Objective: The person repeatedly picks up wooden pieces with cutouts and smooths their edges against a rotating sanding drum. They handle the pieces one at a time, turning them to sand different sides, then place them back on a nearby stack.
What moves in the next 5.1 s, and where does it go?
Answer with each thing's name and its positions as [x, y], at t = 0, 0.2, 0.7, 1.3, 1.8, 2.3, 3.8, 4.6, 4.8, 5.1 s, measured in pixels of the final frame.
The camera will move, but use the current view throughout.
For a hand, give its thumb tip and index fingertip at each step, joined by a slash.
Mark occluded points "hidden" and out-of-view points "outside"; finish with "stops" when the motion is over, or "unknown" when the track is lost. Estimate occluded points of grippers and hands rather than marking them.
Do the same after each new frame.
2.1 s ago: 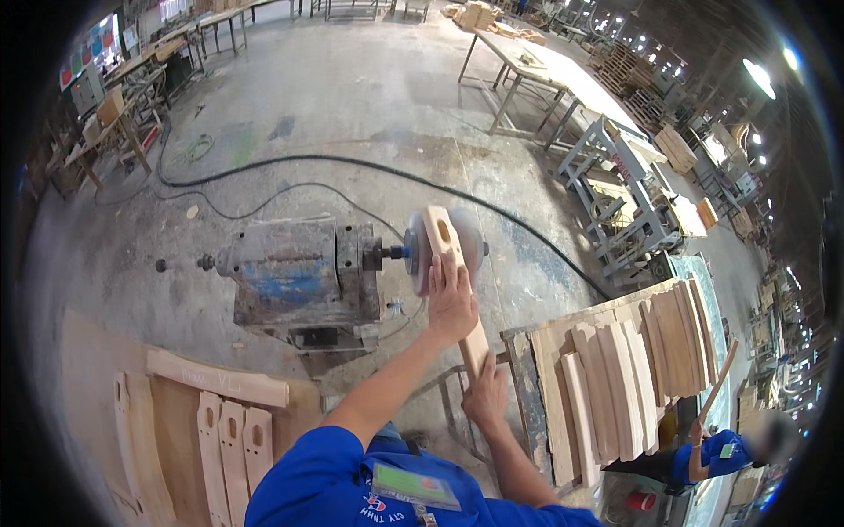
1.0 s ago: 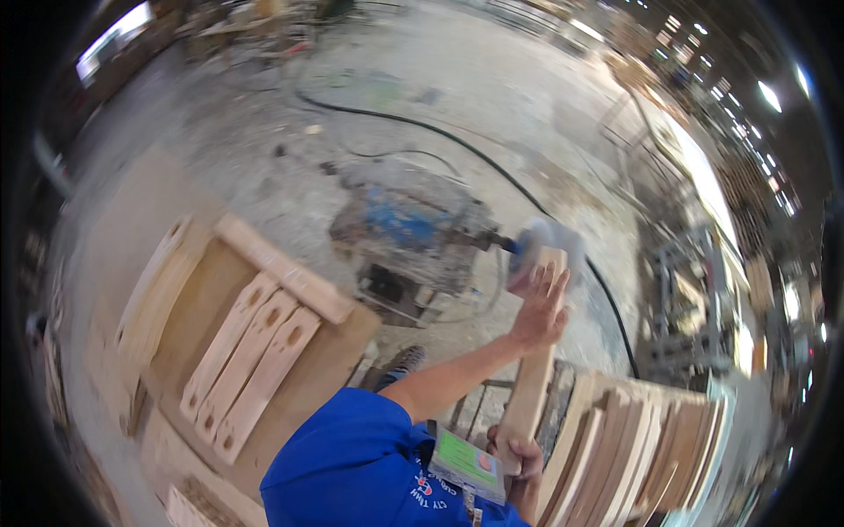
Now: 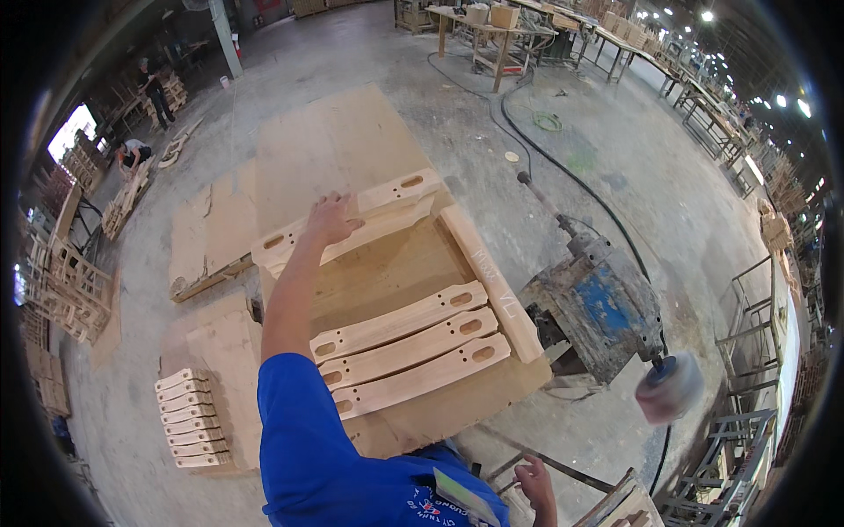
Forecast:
curved wooden slat with oval cutouts: [346, 215] [347, 214] [343, 209] [334, 186] [336, 193] [385, 257] hidden hidden hidden hidden
curved wooden slat with oval cutouts: [351, 211] [351, 211] [351, 211] [351, 211] [351, 211] [351, 211] [630, 489] [615, 500] stops
left hand: [361, 222]/[351, 188] [359, 228]/[350, 192] [354, 225]/[346, 187] [346, 199]/[329, 164] [348, 211]/[335, 175] [394, 270]/[392, 255] [619, 474]/[623, 460] [605, 482]/[615, 471] [603, 481]/[614, 467] [601, 481]/[613, 465]
right hand: [514, 468]/[525, 456] [507, 472]/[520, 459] [498, 472]/[512, 460] [493, 478]/[506, 467] [497, 479]/[509, 471] [487, 487]/[499, 482] [469, 518]/[474, 519] [462, 518]/[463, 518] stops

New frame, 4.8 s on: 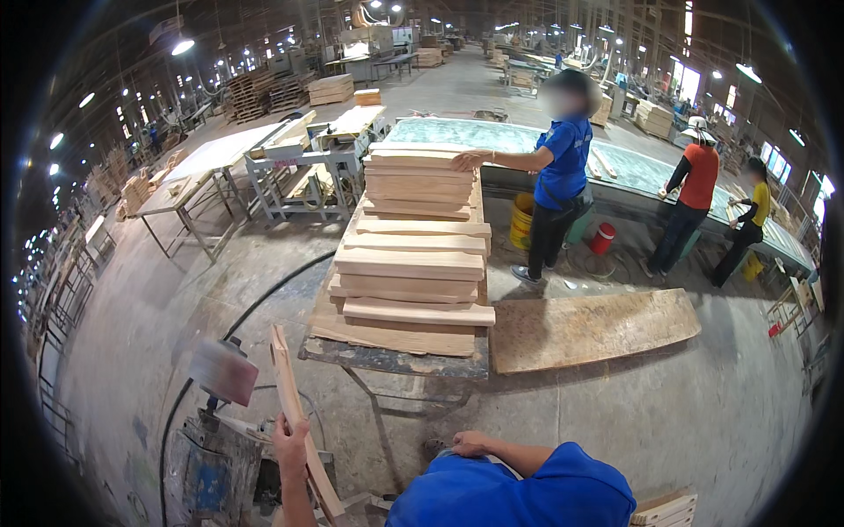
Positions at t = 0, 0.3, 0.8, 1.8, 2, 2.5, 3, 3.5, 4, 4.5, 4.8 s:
curved wooden slat with oval cutouts: [298, 422] [298, 422] [309, 401] [468, 210] hidden hidden hidden hidden hidden hidden hidden
curved wooden slat with oval cutouts: [419, 311] [419, 311] [419, 311] [419, 311] [419, 311] [419, 311] [419, 311] [419, 311] [419, 311] [418, 327] [406, 345]
left hand: [304, 423]/[292, 411] [306, 424]/[292, 412] [316, 392]/[291, 381] [321, 499]/[313, 497] outside outside unknown
right hand: [450, 451]/[452, 442] [449, 452]/[450, 442] [396, 452]/[392, 439] [489, 213]/[482, 213] [494, 195]/[477, 203] [359, 336]/[343, 330] [345, 402]/[348, 396] [385, 427]/[383, 419] [415, 365]/[413, 346] [448, 346]/[443, 324] [432, 370]/[422, 355]

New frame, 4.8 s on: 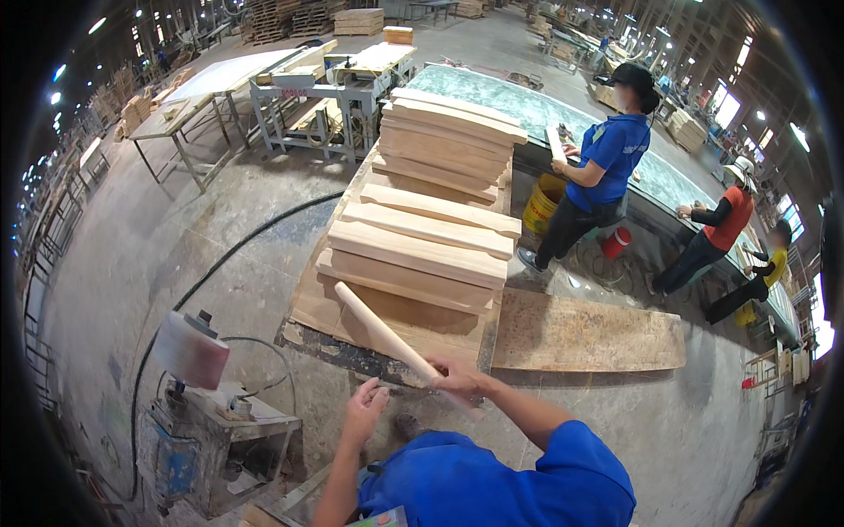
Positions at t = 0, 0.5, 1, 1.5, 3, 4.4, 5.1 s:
curved wooden slat with oval cutouts: [402, 349] [360, 361] [299, 368] [233, 379] [187, 355] [222, 381] [214, 368]
left hand: [384, 391]/[377, 379] [359, 352]/[359, 343] [308, 360]/[303, 354] [242, 373]/[228, 376] [226, 360]/[201, 343] [230, 371]/[237, 369] [241, 364]/[211, 349]
right hand: [428, 390]/[419, 364] [397, 411]/[375, 383] [370, 453]/[375, 405] [320, 432]/[318, 391] [244, 390]/[243, 365] [305, 439]/[301, 406] [285, 417]/[281, 406]

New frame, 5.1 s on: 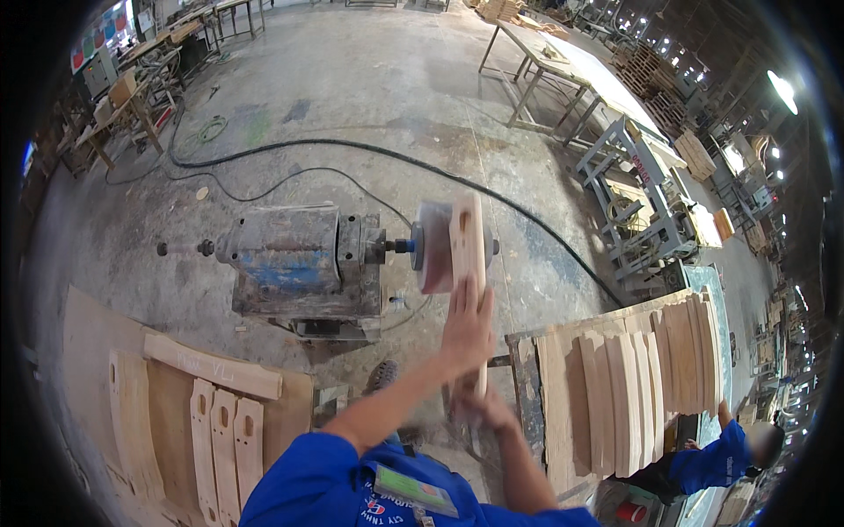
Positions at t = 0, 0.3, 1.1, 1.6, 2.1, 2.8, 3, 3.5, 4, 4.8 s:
curved wooden slat with oval cutouts: [468, 296] [461, 252] [481, 319] [478, 338] [466, 370] [467, 246] [457, 229] [456, 244] [473, 321] [470, 321]
left hand: [488, 323]/[486, 283] [479, 271]/[467, 233] [496, 310]/[498, 306] [491, 307]/[494, 301] [481, 418]/[487, 390] [494, 282]/[484, 241] [480, 268]/[470, 230] [476, 268]/[467, 228] [490, 357]/[456, 308] [486, 343]/[484, 308]
right hand: [458, 391]/[457, 374] [471, 345]/[493, 302] [473, 418]/[492, 377] [470, 424]/[472, 393] [522, 461]/[532, 410] [455, 339]/[486, 319] [443, 309]/[471, 293] [446, 328]/[474, 316] [452, 413]/[476, 398] [471, 421]/[483, 381]

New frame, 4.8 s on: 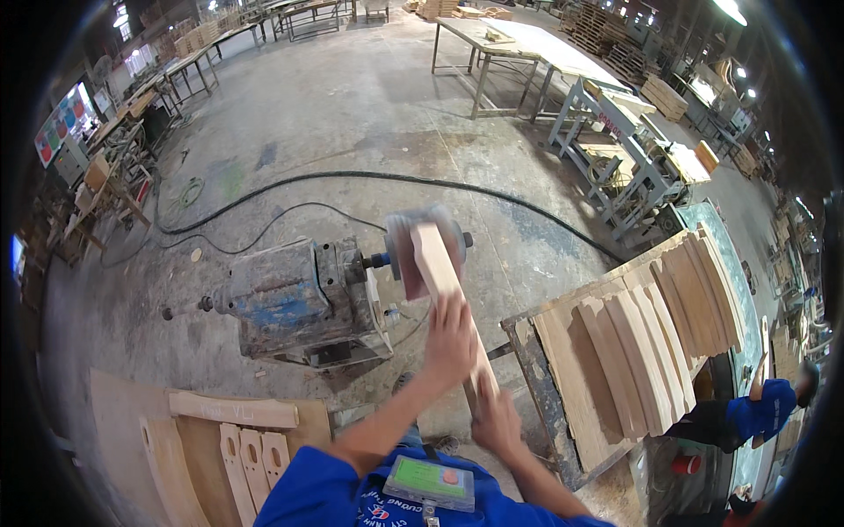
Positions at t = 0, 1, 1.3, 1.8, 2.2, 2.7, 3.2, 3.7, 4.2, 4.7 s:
curved wooden slat with oval cutouts: [455, 316] [466, 302] [440, 234] [439, 267] [451, 324] [454, 314] [461, 325] [382, 410] outside [185, 509]
left hand: [474, 334]/[464, 301] [470, 295]/[459, 284] [471, 263]/[446, 225] [459, 285]/[434, 248] [468, 320]/[454, 284] [467, 295]/[460, 267] [475, 297]/[469, 266] [379, 391]/[392, 359] [208, 497]/[178, 490] [217, 489]/[195, 482]
right hand: [482, 412]/[482, 371] [475, 382]/[458, 364] [454, 297]/[445, 294] [462, 355]/[473, 320] [470, 420]/[479, 379] [478, 412]/[482, 375] [488, 420]/[473, 400] [476, 453]/[434, 457] [420, 461]/[417, 440] [413, 460]/[413, 438]

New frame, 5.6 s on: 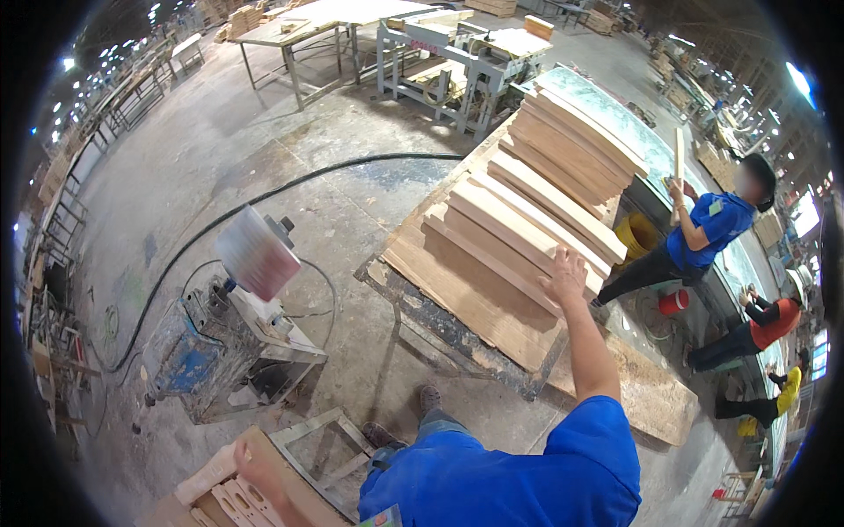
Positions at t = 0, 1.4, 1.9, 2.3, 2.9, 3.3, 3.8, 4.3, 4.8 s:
curved wooden slat with oval cutouts: [521, 237] [229, 236] [264, 285] [280, 319] [291, 301] [260, 266] [271, 285] [254, 257] [243, 243]
left hand: [252, 448]/[240, 440] [268, 238]/[242, 221] [305, 271]/[283, 247] [368, 308]/[356, 287] [359, 327]/[340, 303] [296, 250]/[293, 238] [293, 274]/[296, 274] [286, 254]/[248, 237] [269, 252]/[232, 240]
right hand: [544, 277]/[561, 247] [275, 290]/[279, 244] [312, 337]/[315, 322] [378, 359]/[354, 382] [378, 368]/[381, 321] [307, 274]/[283, 298] [350, 362]/[343, 327] [302, 309]/[300, 306] [321, 308]/[302, 267]

